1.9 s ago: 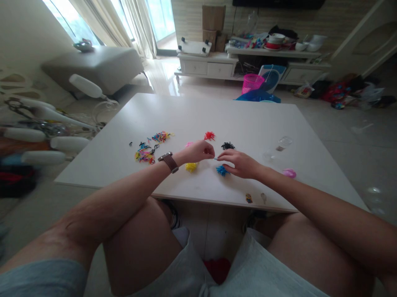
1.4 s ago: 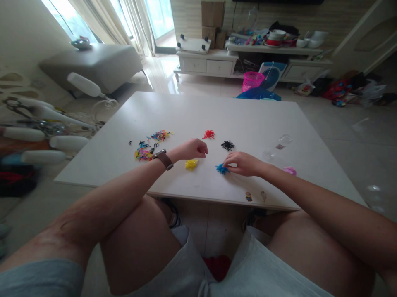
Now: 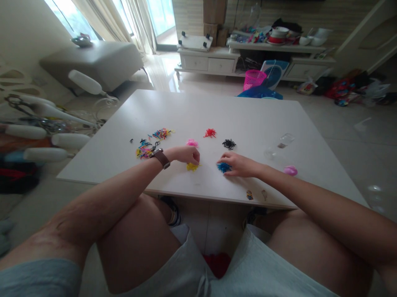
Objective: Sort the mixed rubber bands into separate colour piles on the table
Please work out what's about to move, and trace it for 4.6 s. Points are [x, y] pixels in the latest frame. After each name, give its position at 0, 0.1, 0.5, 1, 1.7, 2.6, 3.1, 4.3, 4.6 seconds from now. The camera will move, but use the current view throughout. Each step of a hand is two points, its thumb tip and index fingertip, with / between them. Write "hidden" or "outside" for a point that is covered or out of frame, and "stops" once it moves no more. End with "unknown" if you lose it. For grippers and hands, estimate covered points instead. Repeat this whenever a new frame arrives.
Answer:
left hand: [197, 165]/[196, 165] [197, 165]/[196, 165] [196, 162]/[197, 163] [196, 159]/[196, 159] [197, 162]/[197, 163] [157, 150]/[153, 148] [154, 146]/[151, 145] [151, 145]/[150, 140] [171, 147]/[169, 141]
right hand: [225, 174]/[217, 166] [224, 175]/[217, 168] [225, 172]/[222, 171] [225, 173]/[221, 169] [225, 173]/[222, 170] [226, 165]/[225, 165] stops

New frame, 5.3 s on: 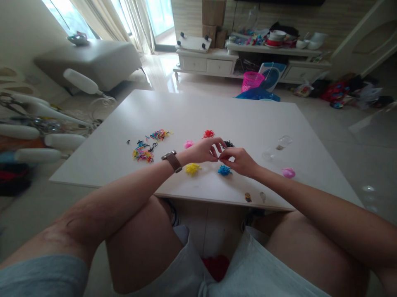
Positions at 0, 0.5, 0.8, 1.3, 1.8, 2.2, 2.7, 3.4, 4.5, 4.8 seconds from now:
black rubber band: [219, 158] [228, 151] [232, 149] hidden hidden hidden hidden hidden hidden hidden
left hand: [219, 162]/[225, 149] [194, 139]/[194, 130] [192, 143]/[192, 136] [193, 143]/[194, 143] [191, 142]/[192, 143] [190, 143]/[190, 144] [187, 141]/[188, 140] [152, 148]/[150, 145] [148, 145]/[147, 141] [152, 147]/[151, 143]
right hand: [222, 160]/[220, 162] [232, 153]/[229, 155] [235, 151]/[233, 152] [235, 149]/[233, 146] [235, 152]/[232, 144] [225, 153]/[223, 140] [224, 152]/[221, 145] [231, 151]/[229, 145] stops

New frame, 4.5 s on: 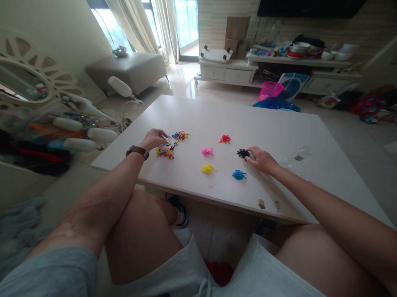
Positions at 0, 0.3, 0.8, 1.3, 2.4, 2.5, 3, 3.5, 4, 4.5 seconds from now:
left hand: [169, 144]/[168, 140] [172, 146]/[172, 142] [175, 145]/[177, 142] [210, 152]/[209, 147] [208, 146]/[208, 146] [207, 147]/[208, 145] [203, 147]/[204, 145] [181, 138]/[181, 137] [181, 142]/[182, 140] [178, 139]/[175, 137]
right hand: [246, 158]/[244, 152] [246, 157]/[244, 152] [246, 158]/[244, 152] [234, 164]/[227, 158] [247, 157]/[243, 153] stops

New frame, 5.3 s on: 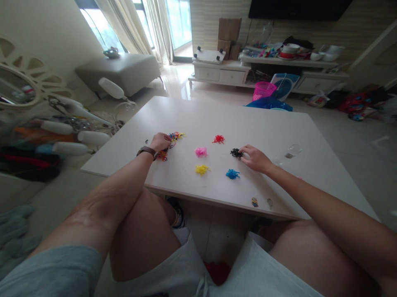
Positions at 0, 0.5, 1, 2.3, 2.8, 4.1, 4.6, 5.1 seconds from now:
left hand: [170, 145]/[172, 143] [171, 141]/[168, 140] [174, 139]/[170, 140] [197, 171]/[198, 170] [212, 171]/[214, 165] [214, 165]/[216, 161] [226, 165]/[225, 158] [226, 165]/[226, 159]
right hand: [242, 158]/[238, 154] [242, 158]/[238, 154] [242, 158]/[237, 154] [229, 170]/[222, 167] [227, 174]/[216, 169] [234, 172]/[236, 176] [227, 168]/[226, 166] [228, 165]/[226, 167]

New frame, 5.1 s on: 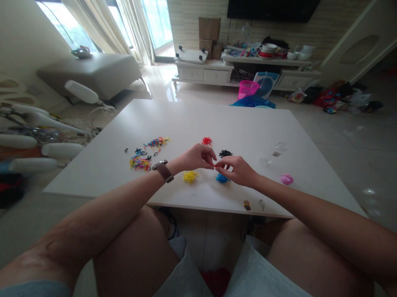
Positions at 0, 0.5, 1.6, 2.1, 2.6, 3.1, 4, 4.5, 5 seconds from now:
red rubber band: [215, 166] [216, 164] [216, 162] [217, 161] [218, 161] [221, 161] stops
left hand: [216, 170]/[215, 162] [215, 169]/[214, 162] [209, 162]/[207, 164] [210, 162]/[209, 164] [204, 161]/[204, 162] [218, 171]/[221, 161] [213, 160]/[213, 162] [218, 161]/[218, 162] [218, 165]/[219, 164]
right hand: [217, 169]/[216, 171] [220, 165]/[218, 168] [224, 164]/[223, 168] [226, 164]/[225, 166] [233, 164]/[232, 167] [226, 163]/[226, 166] [231, 163]/[229, 166] [227, 162]/[226, 165] [227, 163]/[227, 166]

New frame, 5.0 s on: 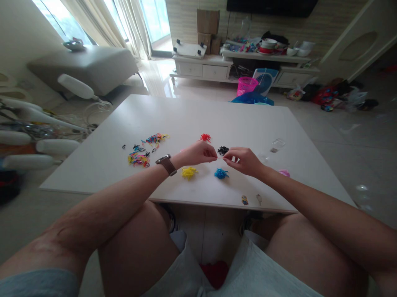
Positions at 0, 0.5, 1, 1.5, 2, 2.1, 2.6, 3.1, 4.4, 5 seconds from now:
red rubber band: [220, 158] [227, 153] [219, 144] [209, 134] hidden hidden hidden hidden hidden hidden
left hand: [216, 161]/[217, 161] [186, 145]/[187, 143] [144, 142]/[146, 141] [141, 143]/[143, 142] [140, 153]/[141, 149] [140, 152]/[140, 149] [138, 145]/[135, 145] [138, 151]/[137, 148] [146, 143]/[146, 139] [211, 150]/[207, 144]
right hand: [225, 160]/[225, 162] [230, 155]/[230, 157] [222, 145]/[222, 147] [209, 134]/[212, 137] [231, 152]/[231, 155] [234, 155]/[233, 157] [237, 157]/[236, 160] [236, 160]/[235, 162] [234, 162]/[233, 165] [226, 160]/[225, 160]

